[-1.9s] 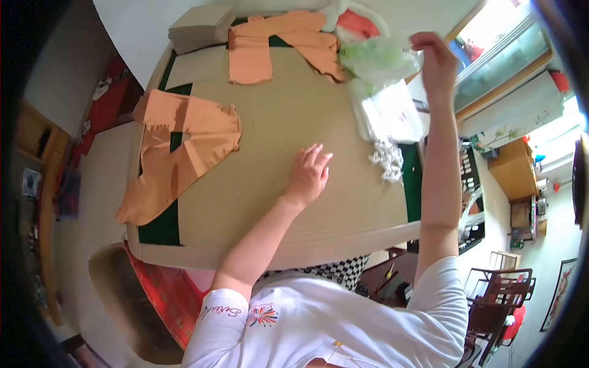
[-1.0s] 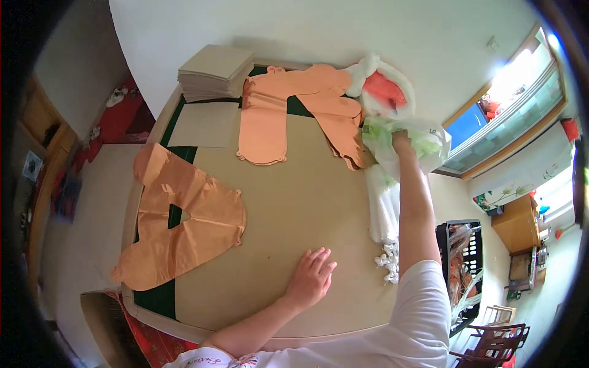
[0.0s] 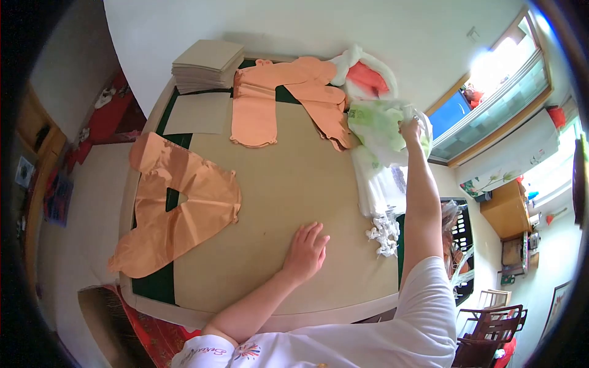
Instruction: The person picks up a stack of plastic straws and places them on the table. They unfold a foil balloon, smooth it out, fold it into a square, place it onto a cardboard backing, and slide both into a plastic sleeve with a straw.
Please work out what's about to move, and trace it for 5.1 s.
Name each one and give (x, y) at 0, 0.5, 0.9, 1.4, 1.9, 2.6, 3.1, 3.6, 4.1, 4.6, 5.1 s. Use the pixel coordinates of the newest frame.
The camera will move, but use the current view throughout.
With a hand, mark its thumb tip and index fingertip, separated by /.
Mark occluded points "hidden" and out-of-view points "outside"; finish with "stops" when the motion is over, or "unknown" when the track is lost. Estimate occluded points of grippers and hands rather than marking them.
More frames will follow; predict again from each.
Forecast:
bunch of clear plastic straws: hidden (385, 126) (303, 233) (326, 234) (404, 239) (407, 238) (407, 243) stops
single clear plastic straw: hidden hidden (297, 219) (279, 228) (278, 245) (276, 245) (401, 262) hidden hidden hidden hidden
rose-gold letter A foil balloon: (184, 204) (184, 204) (184, 204) (184, 204) (184, 204) (184, 204) (184, 204) (184, 204) (182, 204) (176, 203) (66, 173)
left hand: (323, 248)/(326, 237) (322, 241)/(322, 227) (298, 220)/(302, 213) (276, 226)/(286, 224) (280, 246)/(287, 244) (278, 248)/(286, 246) (341, 294)/(340, 275) (308, 292)/(312, 278) (213, 231)/(211, 226) (180, 203)/(170, 201) (25, 178)/(27, 180)
right hand: (399, 123)/(403, 123) (369, 138)/(367, 139) (293, 243)/(295, 231) (317, 247)/(321, 238) (403, 245)/(417, 234) (407, 241)/(420, 232) (400, 263)/(399, 264) (405, 253)/(414, 241) (358, 253)/(357, 243) (235, 230)/(229, 217) (235, 230)/(229, 216)

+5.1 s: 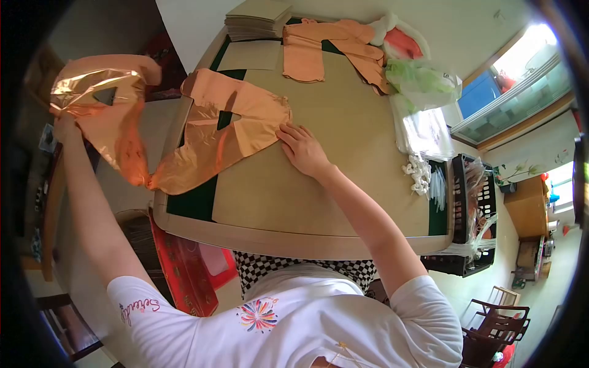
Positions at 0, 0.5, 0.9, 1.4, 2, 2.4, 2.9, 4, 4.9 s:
rose-gold letter A foil balloon: (109, 109) (185, 12) (291, 154) (304, 169) (339, 168) (349, 139) (318, 133) stops
rose-gold heart-shaped foil balloon: (366, 64) (366, 64) (366, 64) (366, 64) (366, 64) (366, 64) (366, 61) (376, 34) (365, 134)
left hand: (64, 108)/(65, 112) outside (318, 204)/(330, 199) (317, 226)/(328, 220) (310, 211)/(318, 206) (321, 199)/(327, 177) (339, 162)/(342, 142) (369, 86)/(362, 72) (310, 174)/(311, 153)
right hand: (285, 144)/(281, 131) (286, 144)/(281, 131) (394, 139)/(391, 133) (298, 140)/(310, 106) (378, 131)/(396, 116) (363, 149)/(371, 132) (376, 77)/(377, 76) (404, 22)/(406, 27) (355, 173)/(354, 162)

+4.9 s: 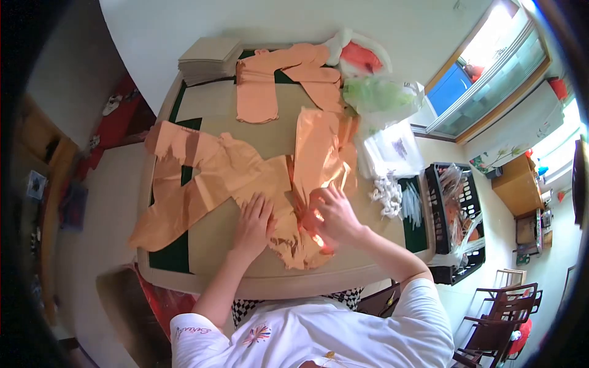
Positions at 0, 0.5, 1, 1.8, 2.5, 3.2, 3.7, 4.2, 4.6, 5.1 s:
rose-gold heart-shaped foil balloon: (322, 170) (311, 187) (307, 184) (301, 186) stops
left hand: (271, 220)/(270, 200) (268, 220)/(267, 205) (291, 237)/(292, 216) (287, 235)/(287, 208) (288, 231)/(292, 212) (290, 232)/(294, 212) (288, 232)/(289, 209) (254, 124)/(255, 118) (252, 111)/(250, 111) (254, 120)/(258, 108)
right hand: (312, 216)/(310, 206) (311, 217)/(307, 200) (319, 205)/(318, 188) (328, 208)/(331, 190) (339, 186)/(343, 170) (340, 183)/(344, 170) (300, 198)/(299, 178) (268, 121)/(261, 108) (262, 112)/(259, 110) (277, 95)/(277, 96)

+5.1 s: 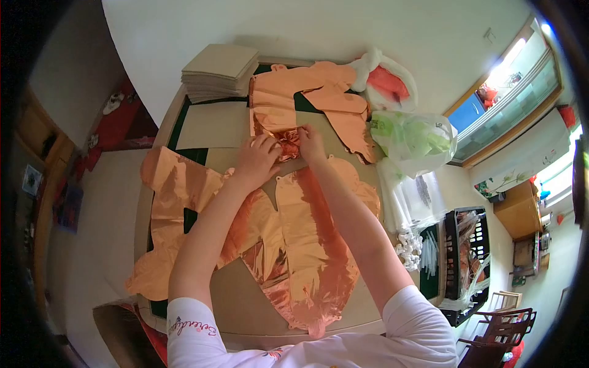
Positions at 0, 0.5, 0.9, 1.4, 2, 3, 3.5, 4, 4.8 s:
rose-gold long letter foil balloon: (274, 110) (273, 109) (272, 109) (288, 95) (406, 38) (441, 230) (436, 232) (433, 231) (430, 231)
rose-gold long letter foil balloon: hidden hidden hidden hidden (304, 96) (304, 135) (273, 116) (297, 111) (287, 93)
left hand: (273, 161)/(278, 147) (272, 152)/(268, 150) (271, 136)/(268, 134) (275, 143)/(273, 125) (279, 132)/(276, 105) (296, 151)/(304, 147) (261, 75)/(254, 74) (297, 149)/(301, 128) (278, 104)/(266, 92)
right hand: (299, 128)/(298, 128) (290, 130)/(292, 129) (284, 134)/(285, 133) (316, 86)/(317, 83) (474, 49)/(475, 41) (469, 259)/(479, 233) (454, 252)/(462, 227) (445, 246)/(451, 223) (438, 235)/(442, 214)

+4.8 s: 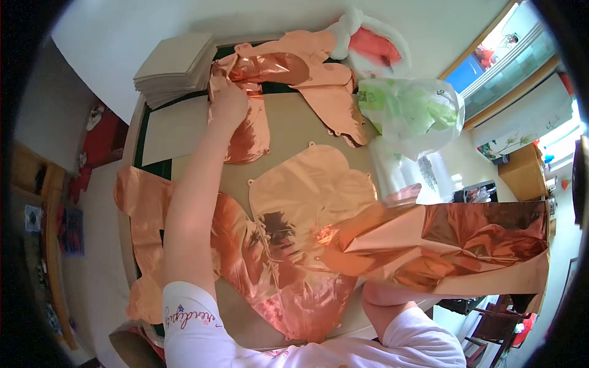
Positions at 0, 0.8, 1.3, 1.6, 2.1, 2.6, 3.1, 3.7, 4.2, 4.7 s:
rose-gold long letter foil balloon: (437, 247) (438, 246) (462, 258) (439, 343) hidden outside outside (313, 275) (306, 262) (310, 262)
rose-gold long letter foil balloon: (250, 75) (229, 78) (237, 85) stops
left hand: (241, 91)/(226, 80) (244, 102)/(239, 81) (284, 217)/(270, 142) outside unknown
right hand: (447, 262)/(454, 237) (444, 260)/(449, 235) (484, 289)/(496, 259) unknown

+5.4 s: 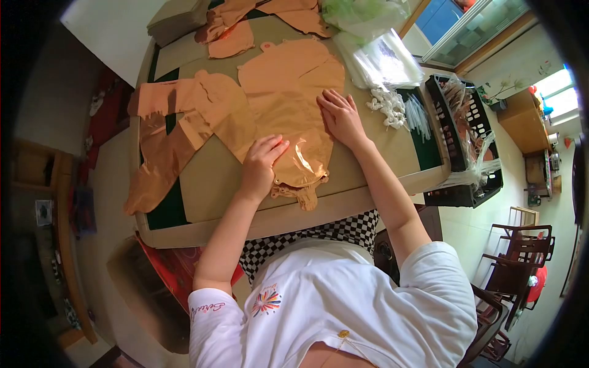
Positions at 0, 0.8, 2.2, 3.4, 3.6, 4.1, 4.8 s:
rose-gold heart-shaped foil balloon: (329, 77) (329, 77) (329, 77) (321, 78) (315, 81) stops
left hand: (278, 154)/(286, 142) (250, 139)/(237, 120) (299, 146)/(295, 126) (297, 147)/(294, 127) (297, 148)/(294, 126) (298, 150)/(293, 127) (285, 132)/(284, 122)
right hand: (325, 109)/(320, 98) (325, 108)/(320, 99) (325, 109)/(320, 99) (328, 95)/(329, 77) (323, 93)/(321, 76) (319, 87)/(318, 71) (306, 124)/(299, 107)

